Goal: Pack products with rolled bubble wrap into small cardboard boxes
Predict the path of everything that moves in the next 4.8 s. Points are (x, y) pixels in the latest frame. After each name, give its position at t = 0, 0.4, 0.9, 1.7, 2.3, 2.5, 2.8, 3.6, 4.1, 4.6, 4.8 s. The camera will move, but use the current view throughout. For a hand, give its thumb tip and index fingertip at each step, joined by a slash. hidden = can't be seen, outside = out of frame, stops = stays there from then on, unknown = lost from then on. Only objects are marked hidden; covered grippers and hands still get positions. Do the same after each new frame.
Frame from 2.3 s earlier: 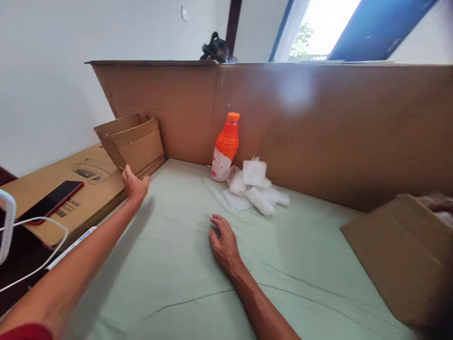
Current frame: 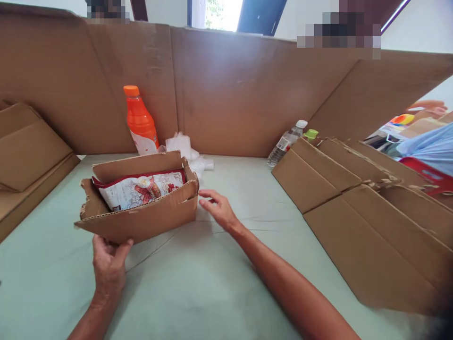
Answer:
bubble wrap strip: hidden (204, 177) (220, 228) (213, 253) (214, 265) (217, 265) (216, 273) (214, 301) (215, 315) (203, 337) (208, 336)
left hand: (133, 235)/(116, 228) (133, 228)/(114, 218) (131, 231)/(114, 218) (119, 268)/(103, 248) (189, 320)/(192, 282) (194, 298)/(196, 268) (199, 328)/(202, 296) (194, 336)/(199, 305) (193, 329)/(197, 300) (196, 338)/(181, 282) (199, 338)/(186, 283)
right hand: (199, 199)/(195, 194) (204, 177)/(202, 175) (239, 231)/(233, 221) (237, 328)/(212, 311) (234, 320)/(229, 303) outside/(227, 317) (229, 333)/(218, 333) outside outside/(230, 338) outside/(223, 317) outside/(217, 320)

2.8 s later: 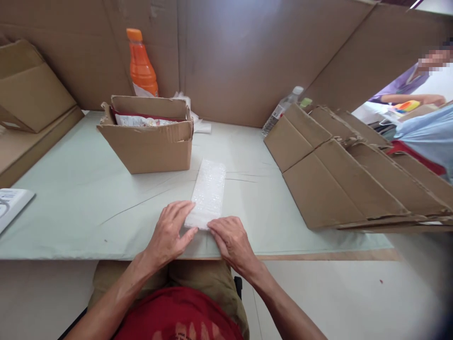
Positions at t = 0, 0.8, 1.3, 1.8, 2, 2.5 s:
bubble wrap strip: (207, 196) (204, 214) (204, 221) (195, 230) (198, 229) (226, 126)
left hand: (192, 224)/(195, 206) (188, 230)/(193, 215) (188, 225)/(192, 212) (189, 225)/(180, 203) (192, 226)/(184, 200) (123, 143)/(122, 117)
right hand: (213, 229)/(205, 229) (214, 244)/(210, 231) (215, 242)/(213, 229) (210, 236)/(210, 218) (207, 236)/(205, 222) (220, 136)/(219, 133)

